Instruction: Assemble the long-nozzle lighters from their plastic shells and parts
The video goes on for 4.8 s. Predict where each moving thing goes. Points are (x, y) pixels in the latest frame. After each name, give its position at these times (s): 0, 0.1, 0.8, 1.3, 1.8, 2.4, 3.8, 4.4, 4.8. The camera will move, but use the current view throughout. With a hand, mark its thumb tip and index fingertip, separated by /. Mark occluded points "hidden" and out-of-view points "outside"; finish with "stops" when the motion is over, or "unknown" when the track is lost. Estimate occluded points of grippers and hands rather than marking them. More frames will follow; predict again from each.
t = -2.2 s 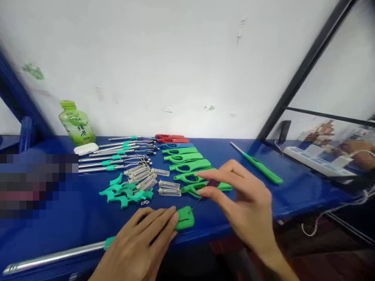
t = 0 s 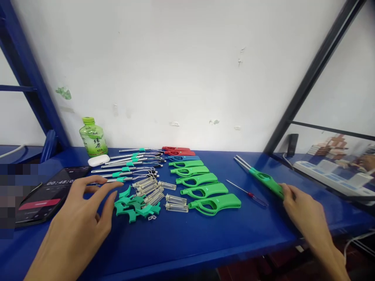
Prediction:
green shell half with open interior: (216, 208) (216, 208) (215, 208) (220, 218) (201, 225) (201, 225) (201, 242) stops
green shell cover half: (216, 203) (216, 203) (216, 203) (221, 213) (220, 203) (239, 205) stops
metal nozzle with wires and teal slider: (117, 180) (117, 180) (117, 180) (117, 180) (117, 180) (115, 178) (136, 252) (139, 247) (140, 244)
left hand: (114, 191)/(119, 186) (113, 190)/(118, 187) (118, 195)/(120, 191) (120, 197)/(126, 190) (118, 196)/(122, 189) (123, 184)/(123, 174) (147, 261)/(160, 237) (148, 255)/(162, 235) (152, 252)/(164, 234)

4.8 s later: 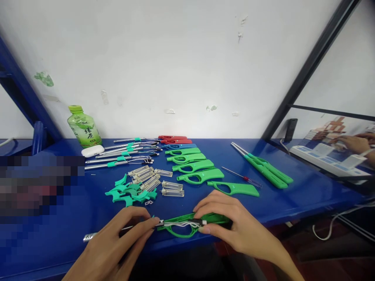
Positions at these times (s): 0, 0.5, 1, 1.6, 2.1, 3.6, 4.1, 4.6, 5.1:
metal nozzle with wires and teal slider: (136, 227) (139, 227) (139, 228) (138, 227) (142, 220) stops
left hand: (147, 233)/(159, 218) (151, 235)/(158, 208) (156, 232)/(157, 219) (152, 232)/(157, 214) (150, 229)/(163, 214) (136, 225)/(161, 220) (152, 230)/(164, 217) (176, 214)/(180, 223) (176, 212)/(183, 220)
right hand: (198, 232)/(194, 225) (196, 239)/(194, 224) (198, 227)/(195, 221) (201, 222)/(198, 216) (202, 224)/(198, 221) (202, 223)/(200, 224) (203, 220)/(201, 221) stops

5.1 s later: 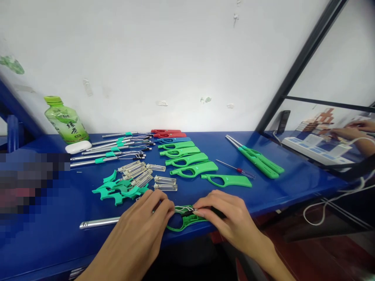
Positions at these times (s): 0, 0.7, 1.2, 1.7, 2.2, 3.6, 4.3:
left hand: (167, 208)/(175, 214) (154, 217)/(178, 216) (154, 218)/(177, 215) (152, 222)/(177, 217) (157, 237)/(177, 215) (164, 242)/(179, 220) (161, 241)/(179, 219)
right hand: (196, 211)/(194, 212) (195, 206)/(194, 208) (195, 206)/(194, 208) (195, 206)/(194, 209) (196, 206)/(194, 209) (193, 204)/(192, 208) (191, 200)/(191, 205)

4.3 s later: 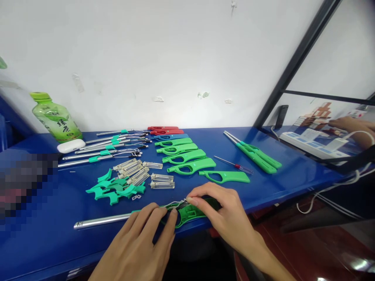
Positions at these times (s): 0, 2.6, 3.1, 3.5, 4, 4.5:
teal plastic trigger: hidden (136, 188) (166, 207) (168, 213) (170, 212) (172, 213)
left hand: (158, 239)/(177, 216) (121, 193)/(122, 188) (148, 224)/(172, 218) (152, 228)/(168, 223) (147, 213)/(168, 210) (157, 214)/(165, 211)
right hand: (188, 197)/(188, 202) (188, 209)/(185, 208) (188, 210)/(186, 209) (187, 213)/(187, 208) (188, 211)/(189, 212) (188, 208)/(187, 210)

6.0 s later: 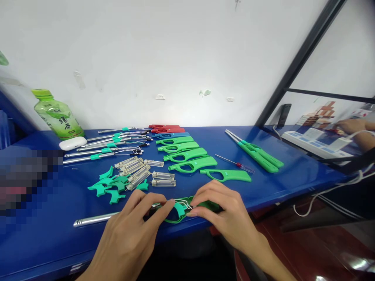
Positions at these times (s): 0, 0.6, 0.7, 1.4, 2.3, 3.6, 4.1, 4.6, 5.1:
metal nozzle with wires and teal slider: (126, 215) (127, 211) (127, 211) (127, 209) (128, 210) (131, 206) (130, 207) (129, 207) (125, 213)
left hand: (152, 206)/(173, 204) (149, 206)/(173, 199) (149, 207)/(173, 201) (150, 205)/(172, 199) (151, 205)/(172, 201) (152, 209)/(173, 204) (152, 207)/(173, 203) (151, 209)/(172, 203) (166, 215)/(175, 205)
right hand: (187, 212)/(191, 210) (186, 209)/(189, 210) (187, 209)/(188, 210) (188, 208)/(188, 209) (188, 207)/(189, 208) (185, 204)/(184, 203) (189, 201)/(189, 206) (196, 198)/(183, 193) (194, 217)/(189, 214)

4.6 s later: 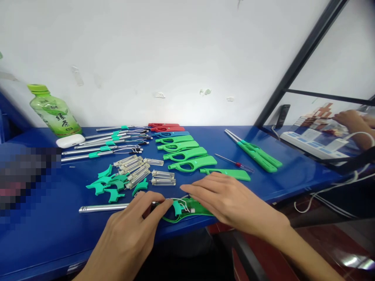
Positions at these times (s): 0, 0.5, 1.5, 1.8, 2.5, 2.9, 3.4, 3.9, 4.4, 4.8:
left hand: (151, 208)/(172, 202) (166, 214)/(175, 204) (171, 215)/(176, 205) (171, 214)/(176, 207) (172, 214)/(173, 206) (172, 213)/(174, 205) (171, 212)/(173, 205) (170, 214)/(175, 206) (169, 213)/(175, 205) (144, 213)/(150, 202)
right hand: (196, 197)/(183, 192) (194, 216)/(189, 213) (196, 210)/(192, 213) (190, 210)/(189, 213) (190, 208)/(190, 213) (189, 206)/(192, 213) (188, 209)/(187, 211) (193, 215)/(186, 209) (188, 206)/(180, 195) (184, 209)/(177, 201)

